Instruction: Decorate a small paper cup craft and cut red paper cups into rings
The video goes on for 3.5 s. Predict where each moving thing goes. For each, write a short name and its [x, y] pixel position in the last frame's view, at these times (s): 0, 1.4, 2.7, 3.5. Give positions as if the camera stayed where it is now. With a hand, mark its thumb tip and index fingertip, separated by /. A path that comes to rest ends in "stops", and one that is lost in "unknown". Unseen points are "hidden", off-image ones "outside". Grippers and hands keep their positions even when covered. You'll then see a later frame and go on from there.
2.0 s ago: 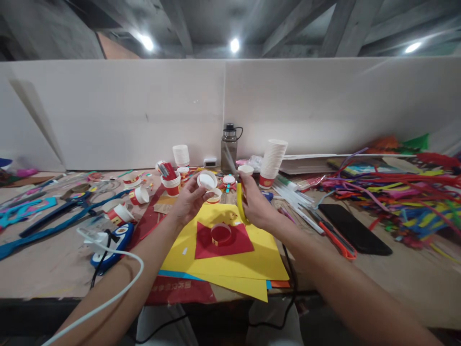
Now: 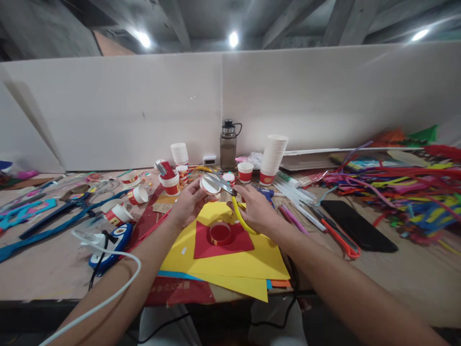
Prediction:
left hand: [207, 187]/[211, 178] [200, 186]/[211, 180] [197, 180]/[208, 177] [193, 175]/[210, 180]

